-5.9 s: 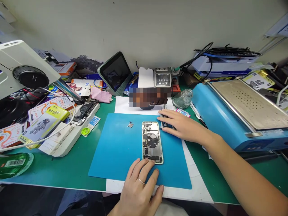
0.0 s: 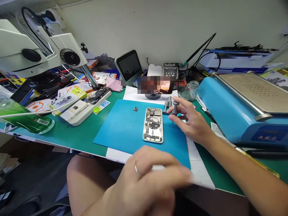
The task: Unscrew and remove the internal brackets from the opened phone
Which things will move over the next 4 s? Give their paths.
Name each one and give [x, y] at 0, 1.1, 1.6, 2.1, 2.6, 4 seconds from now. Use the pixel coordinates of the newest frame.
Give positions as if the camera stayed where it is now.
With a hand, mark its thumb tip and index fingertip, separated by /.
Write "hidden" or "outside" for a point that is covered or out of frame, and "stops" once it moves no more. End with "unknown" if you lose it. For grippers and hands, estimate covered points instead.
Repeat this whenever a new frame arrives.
gray precision screwdriver: [175, 110] [172, 122] [169, 125] [168, 124] [168, 126] [166, 128]
left hand: [154, 167]/[166, 159] [156, 154]/[159, 139] stops
right hand: [171, 115]/[171, 99] [167, 126]/[171, 112] [165, 130]/[168, 117] [165, 130]/[167, 118] [164, 131]/[164, 118] [166, 132]/[164, 121]

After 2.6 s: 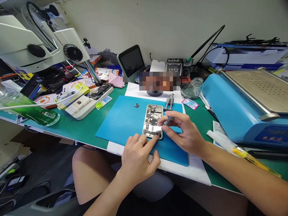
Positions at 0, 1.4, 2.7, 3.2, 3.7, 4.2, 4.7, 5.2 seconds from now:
left hand: [154, 148]/[158, 135] [154, 148]/[158, 135] [154, 148]/[157, 135] [155, 148]/[157, 135] [154, 148]/[157, 135] [155, 148]/[159, 135] [154, 148]/[159, 135] [154, 126]/[159, 114]

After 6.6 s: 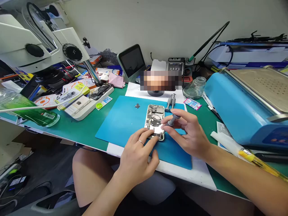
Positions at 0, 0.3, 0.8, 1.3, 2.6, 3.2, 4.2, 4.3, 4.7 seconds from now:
gray precision screwdriver: [171, 122] [171, 121] [175, 122] [175, 121] [174, 121] [175, 118] [159, 118] [162, 117] [159, 119]
left hand: [154, 148]/[159, 136] [155, 148]/[160, 136] [161, 134]/[162, 135] [158, 134]/[159, 137] [157, 135]/[159, 138] [156, 144]/[158, 135] [157, 144]/[159, 134] stops
right hand: [166, 129]/[170, 112] [166, 128]/[170, 112] [169, 128]/[175, 112] [169, 127]/[176, 111] [168, 127]/[173, 111] [170, 125]/[175, 108] [156, 123]/[157, 106] [157, 123]/[159, 107] [157, 124]/[155, 110]

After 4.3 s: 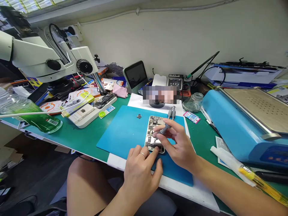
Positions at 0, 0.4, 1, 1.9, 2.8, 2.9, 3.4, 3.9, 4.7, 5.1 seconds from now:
gray precision screwdriver: [162, 131] [159, 133] [161, 133] [158, 135] [155, 136] [155, 137] [155, 137] [155, 137] [157, 135] [157, 134]
right hand: [158, 136]/[160, 121] [157, 137]/[156, 124] [158, 137]/[159, 124] [156, 139]/[154, 126] [153, 140]/[151, 128] [154, 140]/[151, 129] [155, 140]/[151, 129] [157, 137]/[153, 127] stops

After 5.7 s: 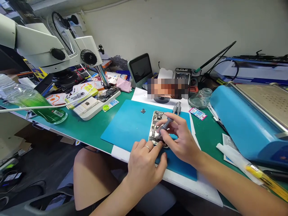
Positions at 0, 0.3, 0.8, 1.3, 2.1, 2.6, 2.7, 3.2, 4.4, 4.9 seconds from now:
gray precision screwdriver: [165, 126] [166, 126] [172, 125] [171, 125] [172, 126] [173, 126] [173, 125] [172, 125] [172, 126] [175, 123]
right hand: [162, 130]/[163, 115] [163, 130]/[164, 115] [168, 129]/[171, 113] [167, 130]/[168, 114] [168, 130]/[169, 114] [169, 129]/[170, 114] [169, 129]/[170, 114] [169, 129]/[169, 114] [169, 129]/[169, 114] [172, 126]/[174, 111]

